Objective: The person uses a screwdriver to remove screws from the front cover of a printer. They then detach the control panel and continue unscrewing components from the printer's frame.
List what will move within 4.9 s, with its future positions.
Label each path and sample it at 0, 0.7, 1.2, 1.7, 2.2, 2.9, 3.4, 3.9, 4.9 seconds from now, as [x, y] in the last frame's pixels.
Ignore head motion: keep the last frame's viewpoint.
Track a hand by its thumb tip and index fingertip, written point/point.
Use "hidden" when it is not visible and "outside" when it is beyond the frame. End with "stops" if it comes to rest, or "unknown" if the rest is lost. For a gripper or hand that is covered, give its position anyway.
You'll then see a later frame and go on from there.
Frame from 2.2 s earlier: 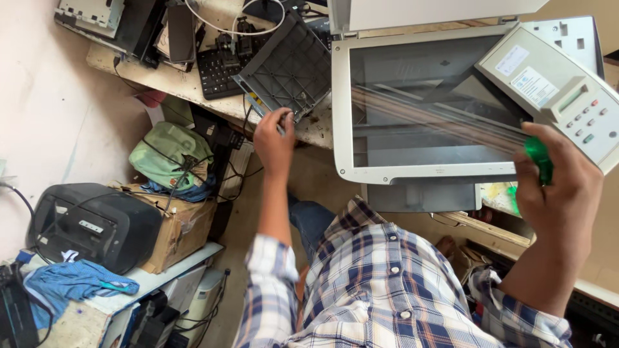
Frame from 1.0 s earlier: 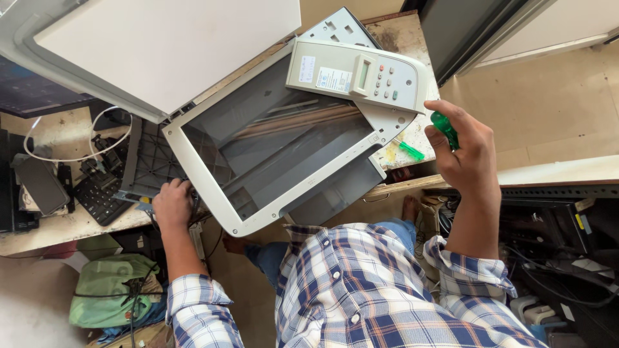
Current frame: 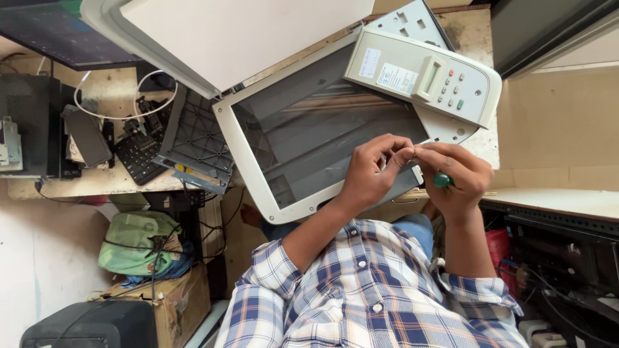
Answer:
long green-handled screwdriver: [442, 181] [482, 155] [480, 153] [478, 159] [486, 148] [480, 147] [479, 160] [489, 157] [575, 118]
small metal screw: [414, 147] [459, 132] [458, 134] [456, 138] [455, 136] [454, 135] [454, 142] [462, 130] [473, 133]
left hand: [415, 151]/[414, 148] [415, 153]/[414, 154] [418, 158]/[416, 157] [418, 157]/[416, 156] [417, 158]/[416, 157] [417, 158]/[416, 157] [417, 159]/[416, 157] [417, 159]/[416, 155] [447, 158]/[458, 114]
right hand: [419, 154]/[420, 147] [462, 139]/[465, 130] [463, 141]/[461, 132] [457, 145]/[459, 136] [460, 139]/[463, 134] [455, 139]/[459, 133] [453, 146]/[453, 136] [467, 145]/[476, 125] [551, 120]/outside

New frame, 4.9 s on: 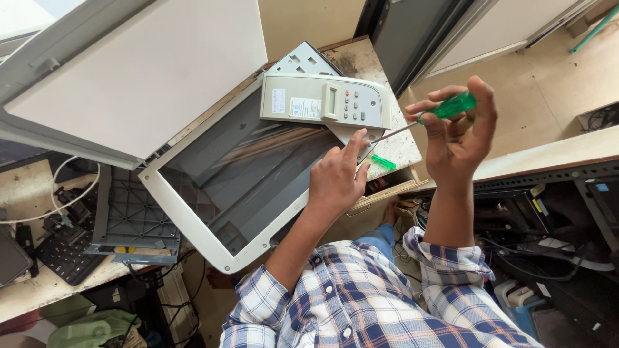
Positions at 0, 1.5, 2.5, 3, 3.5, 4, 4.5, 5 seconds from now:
long green-handled screwdriver: [437, 112] [437, 97] [441, 95] [434, 117] [426, 112] [416, 117] [421, 118] [425, 102]
left hand: [368, 166]/[362, 128] [367, 166]/[364, 130] [366, 165]/[360, 126] [367, 167]/[362, 129] [366, 166]/[361, 129] [367, 166]/[363, 130] [361, 170]/[373, 149] [364, 171]/[373, 147]
right hand: [423, 117]/[471, 86] [441, 87]/[475, 56] [442, 86]/[476, 59] [439, 106]/[458, 84] [437, 102]/[443, 85] [435, 115]/[432, 92] [439, 114]/[444, 93] [442, 89]/[449, 64]

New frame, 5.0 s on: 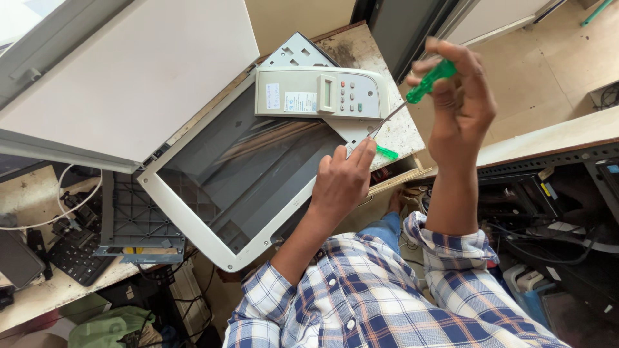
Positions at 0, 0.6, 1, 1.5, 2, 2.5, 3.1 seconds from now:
long green-handled screwdriver: [419, 92] [411, 90] [437, 92] [416, 101] [400, 106] [427, 90] [407, 90]
left hand: [361, 164]/[369, 140] [364, 162]/[360, 130] [361, 160]/[355, 125] [358, 160]/[352, 126] stops
right hand: [436, 78]/[442, 50] [405, 74]/[427, 45] [443, 74]/[470, 45] [419, 91]/[435, 64] [411, 102]/[414, 79] [456, 68]/[451, 51] [387, 80]/[400, 53]

